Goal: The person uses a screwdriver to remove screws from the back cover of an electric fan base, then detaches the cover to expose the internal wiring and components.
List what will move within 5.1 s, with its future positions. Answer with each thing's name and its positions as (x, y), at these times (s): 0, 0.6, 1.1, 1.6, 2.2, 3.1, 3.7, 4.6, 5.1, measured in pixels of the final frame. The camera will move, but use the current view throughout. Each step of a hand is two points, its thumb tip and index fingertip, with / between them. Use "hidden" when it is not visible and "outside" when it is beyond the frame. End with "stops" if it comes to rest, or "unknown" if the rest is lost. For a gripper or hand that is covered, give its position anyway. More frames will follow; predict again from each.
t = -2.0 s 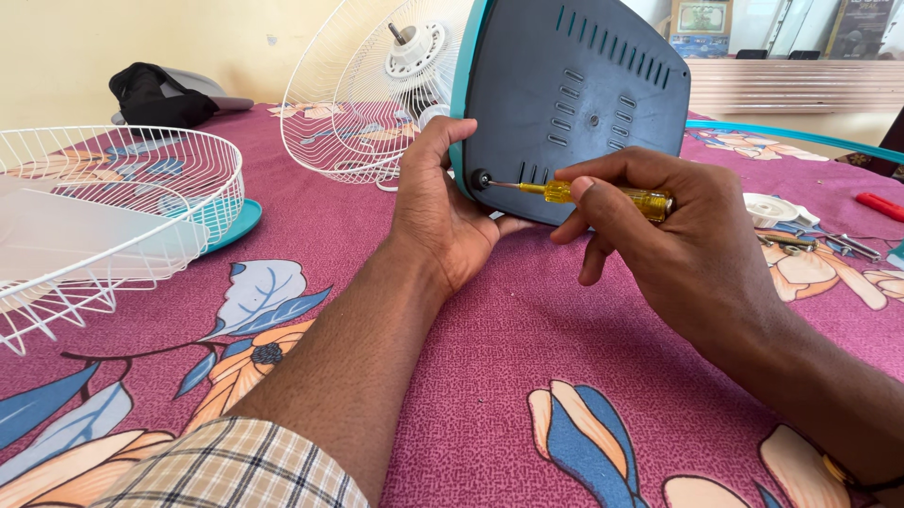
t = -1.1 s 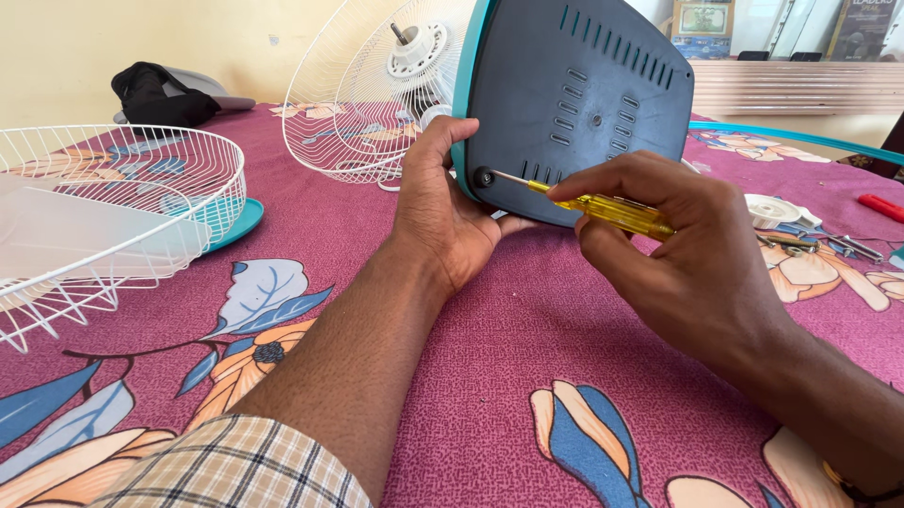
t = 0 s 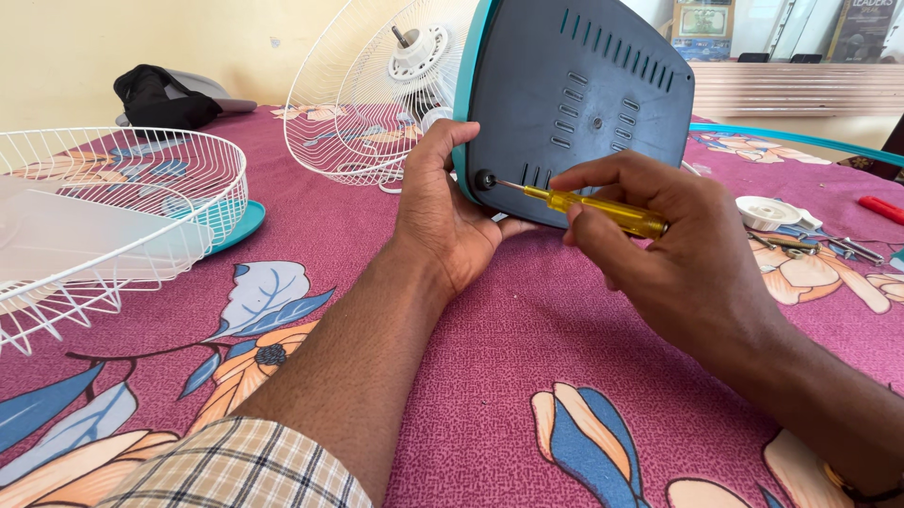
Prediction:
yellow-handled screwdriver: (582, 205) (598, 191) (582, 268) stops
black vented base cover: (590, 119) (586, 116) (588, 120) (584, 120) (583, 123) (585, 123) (583, 124) (595, 126) (612, 128)
black rubber foot: (484, 181) (484, 181) (484, 181) (484, 181) (482, 193) (486, 194) (488, 203) (497, 199) (483, 220)
left hand: (468, 123)/(498, 129) (465, 124)/(483, 134) (467, 129)/(492, 134) (464, 127)/(497, 136) (463, 128)/(503, 146) (477, 134)/(503, 148) (482, 139)/(506, 151) (494, 119)/(504, 132) (485, 120)/(489, 124)
right hand: (578, 215)/(561, 189) (622, 209)/(599, 158) (605, 279)/(579, 259) (539, 206)/(532, 183) (482, 204)/(494, 188) (483, 206)/(498, 187) (486, 214)/(500, 198) (503, 199)/(504, 202) (493, 221)/(487, 228)

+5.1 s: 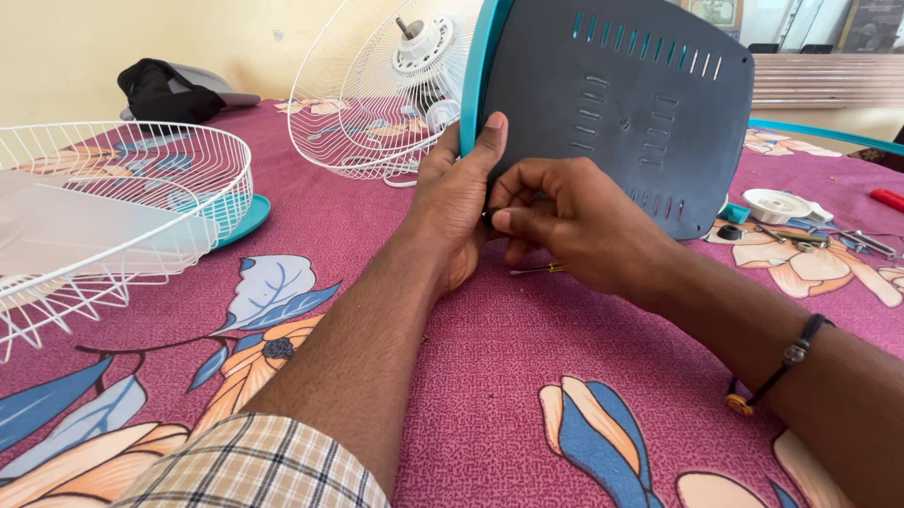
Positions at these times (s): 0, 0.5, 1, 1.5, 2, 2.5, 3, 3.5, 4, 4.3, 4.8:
black vented base cover: (621, 121) (616, 123) (601, 130) (568, 162) (563, 171) (539, 160) stops
teal table fan body: (473, 87) (466, 87) (450, 86) (510, 40) stops
black rubber foot: (490, 216) (573, 148) (579, 144) (579, 138) (600, 112) (616, 108) (636, 98) (637, 104) (629, 107) (634, 109) (691, 104)
left hand: (492, 115)/(496, 118) (483, 125)/(488, 129) (485, 145)/(433, 115) (518, 143)/(451, 59) (540, 122)/(526, 64) (602, 119)/(597, 59) (637, 96)/(628, 81) (636, 110)/(630, 95) (629, 105)/(620, 112) (625, 97)/(619, 103) (593, 61)/(587, 69)
right hand: (501, 217)/(494, 225) (575, 150)/(573, 154) (591, 146)/(593, 146) (592, 138)/(595, 134) (617, 112)/(622, 118) (637, 106)/(632, 114) (656, 100)/(638, 101) (652, 104)/(643, 106) (648, 109)/(636, 112) (653, 106)/(639, 116) (715, 98)/(691, 112)

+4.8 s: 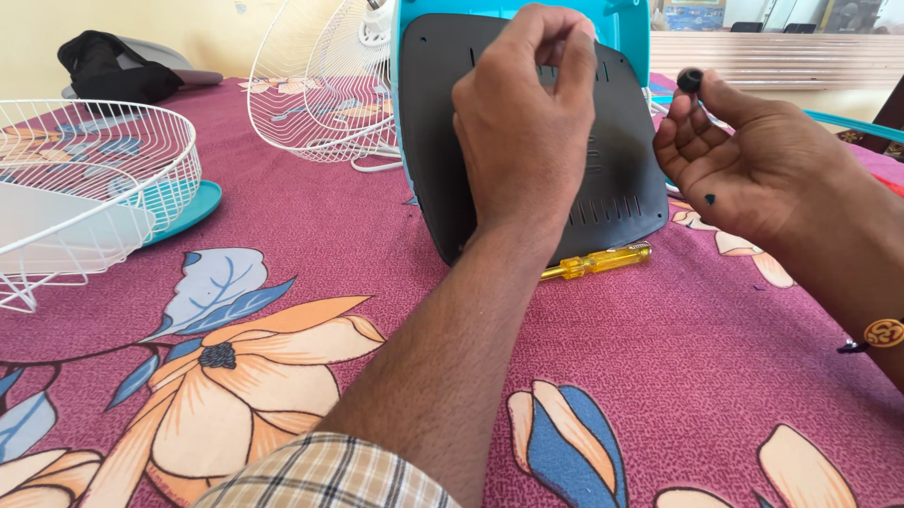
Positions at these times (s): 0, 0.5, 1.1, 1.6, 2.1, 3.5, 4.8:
black vented base cover: (530, 141) (530, 141) (530, 141) (530, 141) (530, 141) (530, 141) (550, 140)
black rubber foot: (689, 80) (711, 133) (733, 188) (674, 194) (676, 202) stops
left hand: (585, 26)/(579, 36) (645, 63)/(631, 71) (646, 94)/(633, 104) (654, 104)/(643, 108) (653, 113)/(651, 116) (638, 121)/(640, 121) (399, 70)/(370, 72)
right hand: (715, 75)/(688, 91) (645, 111)/(626, 100) (751, 196)/(741, 192) (685, 197)/(674, 187) (719, 146)/(717, 150) (691, 205)/(681, 206) (642, 186)/(655, 154)

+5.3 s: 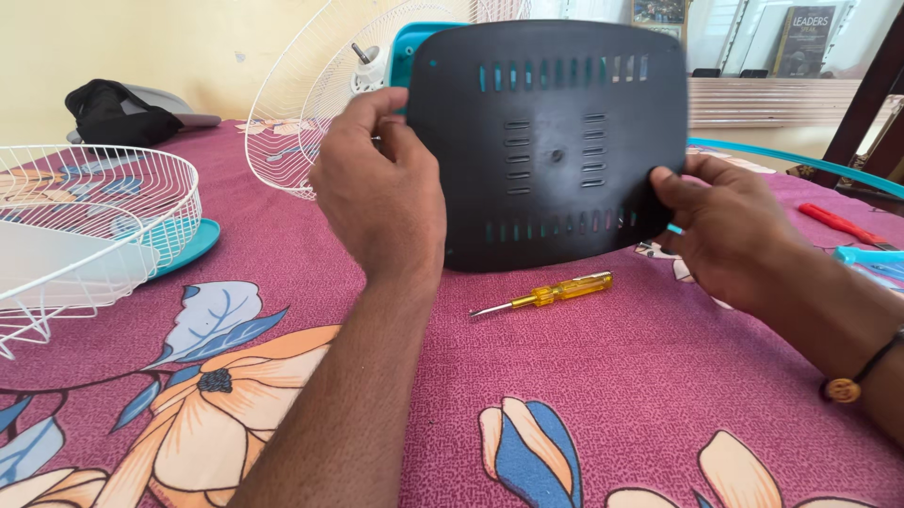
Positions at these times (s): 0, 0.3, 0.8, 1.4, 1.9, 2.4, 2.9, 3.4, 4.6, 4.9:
black vented base cover: (554, 150) (574, 138) (614, 105) (588, 105) (707, 68) (699, 131) (663, 144) (661, 140) (676, 134) (676, 134)
left hand: (390, 125)/(397, 97) (414, 122)/(402, 80) (516, 124)/(521, 138) (440, 103)/(458, 112) (519, 79)/(497, 57) (565, 124)/(563, 95) (573, 139)/(570, 106) (575, 154)/(573, 125) (549, 163)/(558, 121) (514, 147)/(516, 100)
right hand: (657, 168)/(644, 169) (697, 155)/(674, 163) (719, 158)/(686, 169) (688, 174)/(673, 174) (757, 162)/(737, 168) (757, 138)/(736, 151) (704, 158)/(681, 165) (683, 141)/(658, 177) (682, 165)/(681, 155) (668, 168)/(664, 151)

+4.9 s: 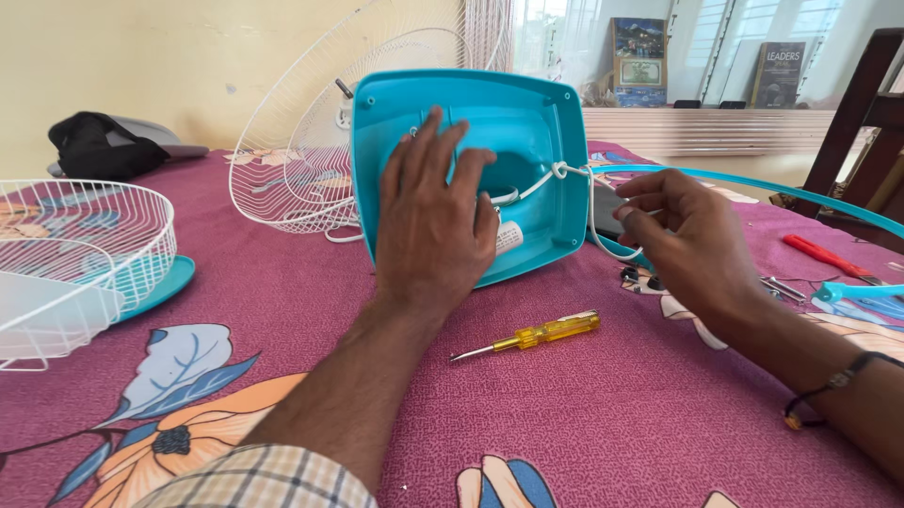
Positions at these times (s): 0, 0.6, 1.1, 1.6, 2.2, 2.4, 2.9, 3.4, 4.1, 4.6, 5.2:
yellow-handled screwdriver: (531, 336) (531, 336) (516, 340) (540, 241) (527, 120) (501, 175) (503, 166) (481, 164) (462, 169) (462, 167) (454, 147)
teal table fan body: (473, 169) (473, 169) (458, 179) (459, 183) (459, 183) (452, 180) (453, 180) (451, 184) stops
left hand: (482, 201)/(482, 158) (403, 153)/(330, 108) (402, 153)/(351, 163) (394, 152)/(385, 200) (392, 150)/(374, 189) (394, 138)/(368, 163) (422, 170)/(369, 155) (424, 162)/(359, 122) (431, 164)/(371, 132) (435, 158)/(369, 127) (434, 162)/(376, 130)
right hand: (629, 218)/(625, 202) (549, 286)/(546, 285) (535, 360)/(529, 344) (557, 258)/(559, 259) (544, 135)/(544, 126) (521, 185)/(517, 179) (527, 174)/(517, 163) (499, 173)/(494, 159) (484, 174)/(474, 162) (481, 174)/(475, 157) (463, 147)/(466, 144)

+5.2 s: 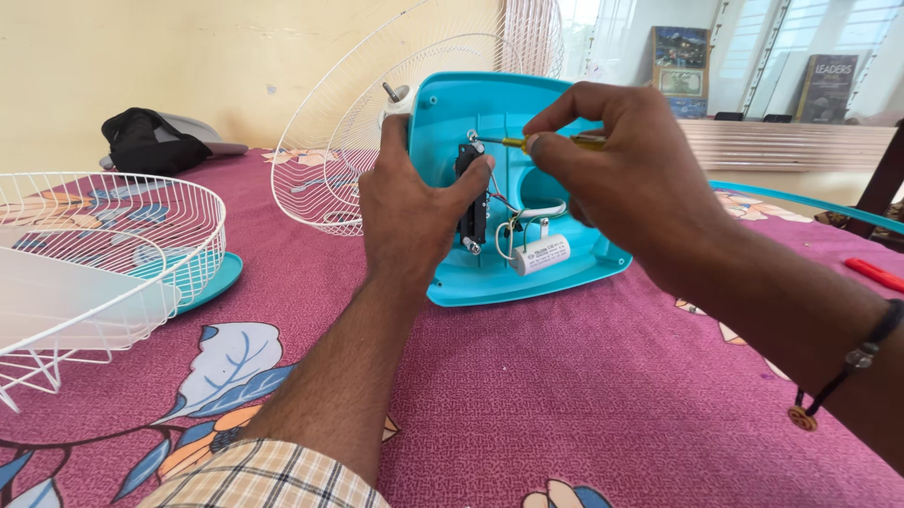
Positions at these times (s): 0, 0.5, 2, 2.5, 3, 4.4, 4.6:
yellow-handled screwdriver: (534, 143) (559, 137) (538, 167) (535, 158) (534, 157) (547, 134) (543, 138)
right hand: (529, 145)/(529, 141) (522, 142)/(522, 144) (550, 173)/(529, 174) (543, 167)/(524, 162) (541, 166)/(523, 162) (541, 151)/(523, 124) (547, 154)/(535, 138)

